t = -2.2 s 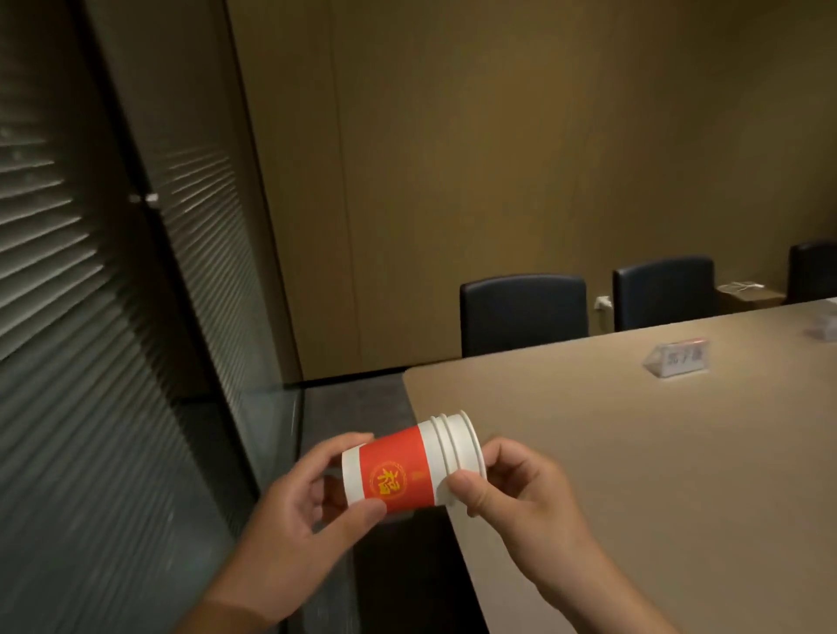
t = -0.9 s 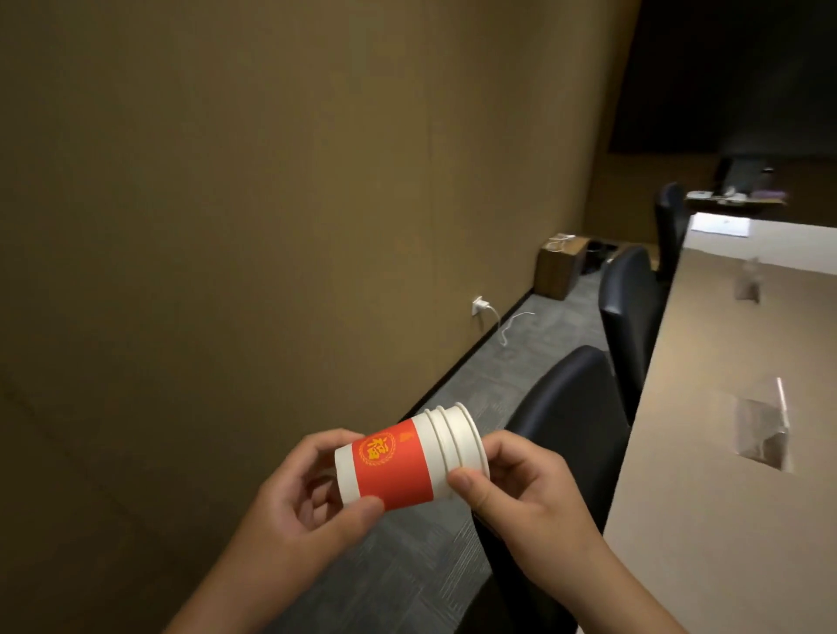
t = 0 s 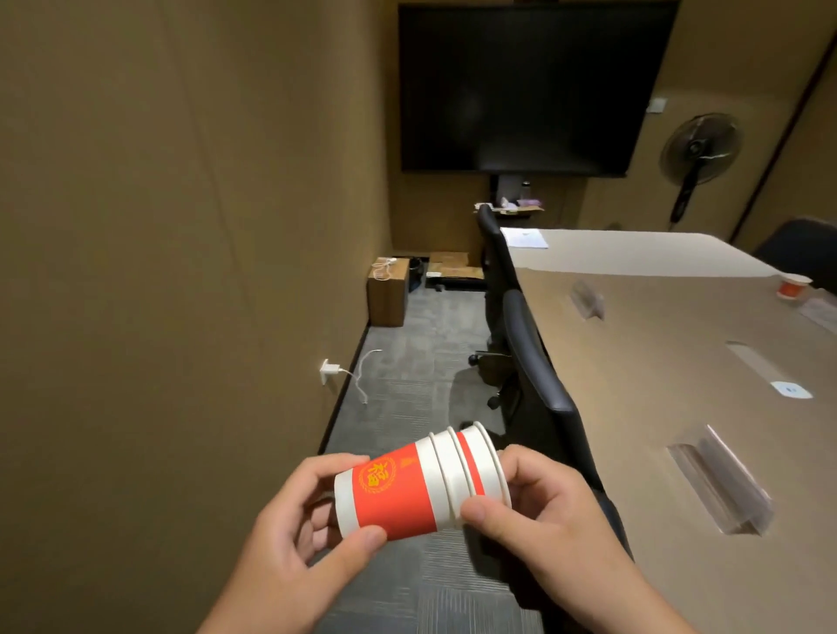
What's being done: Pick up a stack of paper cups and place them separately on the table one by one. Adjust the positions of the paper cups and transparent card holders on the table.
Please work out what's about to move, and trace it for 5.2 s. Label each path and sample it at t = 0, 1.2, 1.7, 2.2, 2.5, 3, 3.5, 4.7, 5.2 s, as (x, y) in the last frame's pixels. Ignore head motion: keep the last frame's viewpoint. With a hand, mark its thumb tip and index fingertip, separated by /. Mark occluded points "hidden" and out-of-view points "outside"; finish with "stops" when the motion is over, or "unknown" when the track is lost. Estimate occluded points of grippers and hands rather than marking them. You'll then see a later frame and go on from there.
red and white paper cup: (484, 468) (809, 531) (794, 599) (793, 608) stops
red and white paper cup: hidden hidden hidden (628, 325) (581, 293) (629, 338) (619, 357) hidden (627, 360)
red and white paper cup: (395, 490) (655, 325) (675, 329) (592, 271) (545, 242) (551, 237) (567, 232) (573, 244) (572, 240)
left hand: (378, 549)/(373, 481) (628, 353)/(639, 337) (649, 359)/(664, 345) (579, 304)/(595, 289) (535, 270)/(551, 260) (541, 260)/(554, 244) (554, 253)/(570, 245) (554, 243)/(562, 236) (561, 257)/(574, 250)
right hand: (466, 513)/(483, 510) (758, 512)/(772, 518) (748, 542)/(761, 561) (616, 293)/(612, 285) (566, 267)/(562, 265) (610, 309)/(612, 319) (609, 318)/(621, 321) (572, 262)/(572, 263) (584, 267)/(599, 264)

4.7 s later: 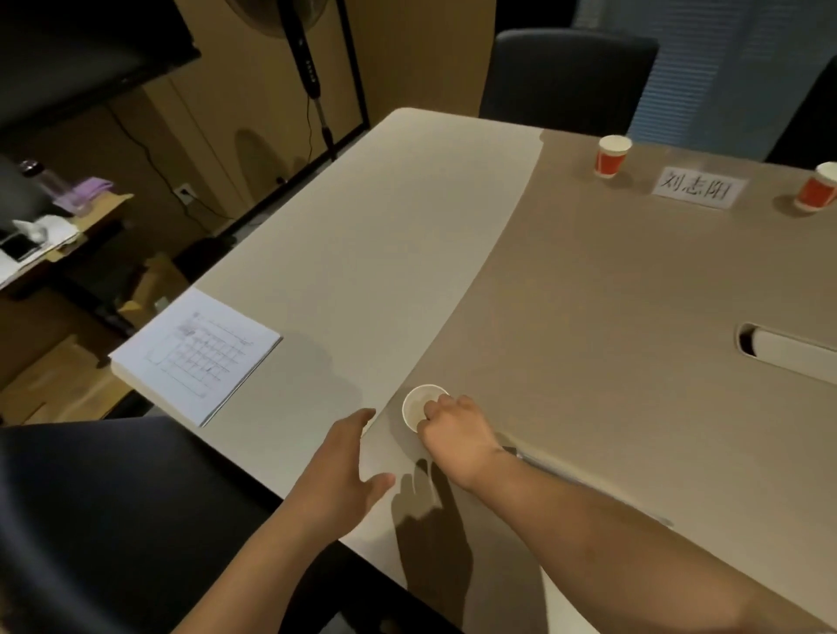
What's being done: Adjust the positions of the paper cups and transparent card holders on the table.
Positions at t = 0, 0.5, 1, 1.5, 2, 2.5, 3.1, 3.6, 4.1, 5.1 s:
transparent card holder: (575, 478) (580, 499) (574, 501) (575, 500) (586, 507) (586, 507) (586, 507) (586, 507) (586, 507) hidden
left hand: (395, 469)/(371, 404) (418, 449)/(403, 381) (428, 427)/(452, 387) (425, 430)/(460, 383) (592, 521)/(604, 517) outside outside outside outside outside
right hand: (447, 432)/(436, 423) (518, 453)/(526, 409) (566, 500)/(567, 462) (566, 498)/(566, 456) (653, 617)/(645, 621) outside unknown

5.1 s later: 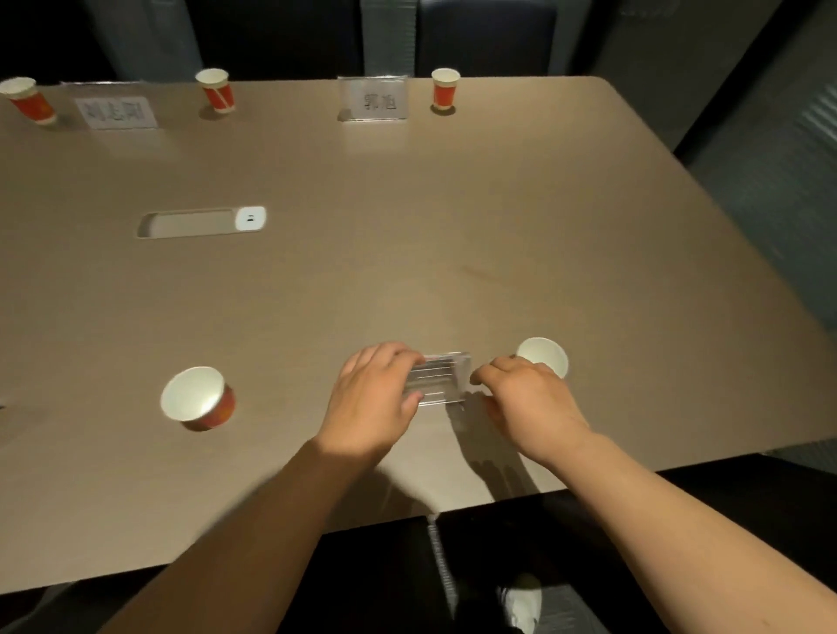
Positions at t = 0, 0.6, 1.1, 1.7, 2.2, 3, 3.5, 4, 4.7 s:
transparent card holder: (418, 379) (406, 384) stops
left hand: (422, 389)/(422, 355) (471, 375)/(470, 338) (448, 367)/(453, 353) (625, 382)/(591, 392) outside outside outside (802, 41)/(804, 52) outside
right hand: (488, 395)/(473, 377) (585, 372)/(529, 344) (558, 365)/(538, 340) (647, 373)/(668, 393) outside outside outside (825, 43)/outside outside

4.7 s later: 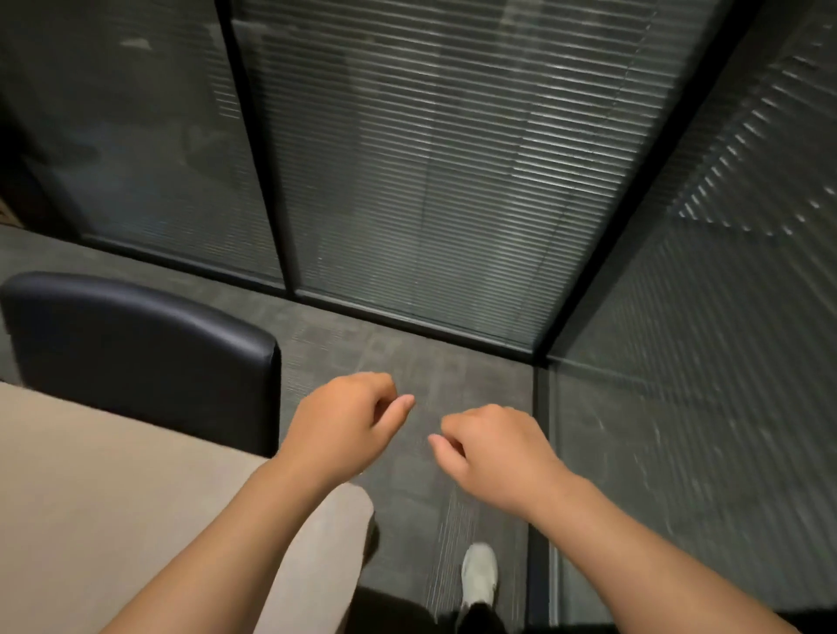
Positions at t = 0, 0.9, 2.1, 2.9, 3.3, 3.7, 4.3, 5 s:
left hand: (413, 397)/(383, 421) (179, 190)/(169, 207) outside outside outside outside outside outside
right hand: (431, 436)/(461, 455) (212, 201)/(226, 195) outside outside outside outside outside outside

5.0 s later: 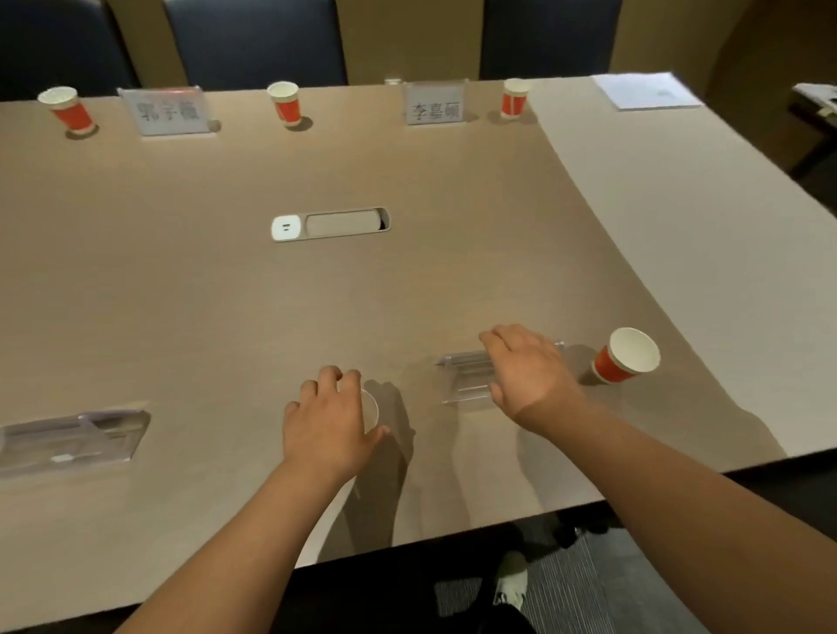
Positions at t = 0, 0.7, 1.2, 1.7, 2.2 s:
transparent card holder: (494, 373) (500, 377) (503, 375) (504, 377) (509, 381)
left hand: (391, 421)/(356, 373) (382, 416)/(375, 367) (461, 386)/(445, 325) (527, 369)/(532, 347) (541, 369)/(541, 327)
right hand: (496, 377)/(483, 336) (508, 370)/(485, 356) (547, 357)/(533, 319) (638, 371)/(621, 338) (637, 375)/(624, 314)

